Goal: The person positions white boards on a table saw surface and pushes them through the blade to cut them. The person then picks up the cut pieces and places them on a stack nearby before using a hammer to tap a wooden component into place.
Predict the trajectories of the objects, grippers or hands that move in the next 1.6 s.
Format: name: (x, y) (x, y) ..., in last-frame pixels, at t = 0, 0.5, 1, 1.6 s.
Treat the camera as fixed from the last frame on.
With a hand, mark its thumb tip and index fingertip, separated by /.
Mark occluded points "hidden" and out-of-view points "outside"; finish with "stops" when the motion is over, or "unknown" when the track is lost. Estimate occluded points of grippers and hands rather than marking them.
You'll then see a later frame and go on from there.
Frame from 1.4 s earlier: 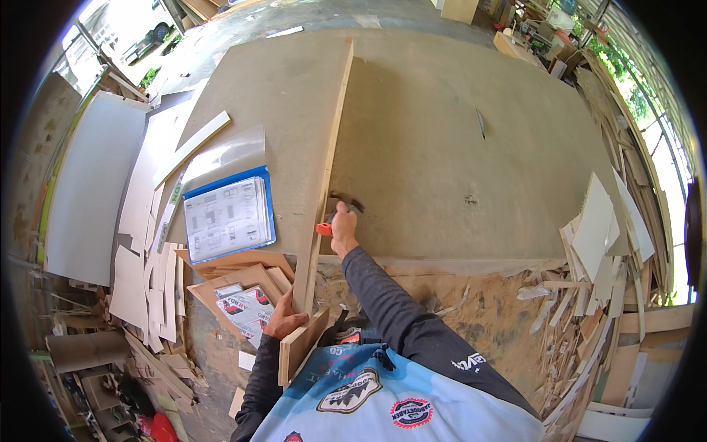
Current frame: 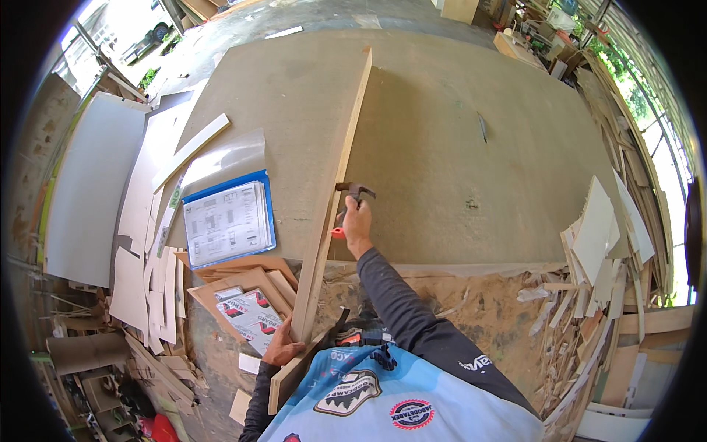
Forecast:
long wooden board assembly: (336, 201) (346, 203) (350, 213) (350, 221)
claw hammer with orange handle: (350, 204) (365, 215) (393, 205) (404, 169)
left hand: (306, 347)/(302, 312) (309, 348)/(306, 313) (299, 378)/(302, 347) (300, 398)/(298, 370)
right hand: (356, 198)/(353, 207) (360, 205)/(355, 215) (401, 195)/(395, 201) (410, 158)/(401, 163)

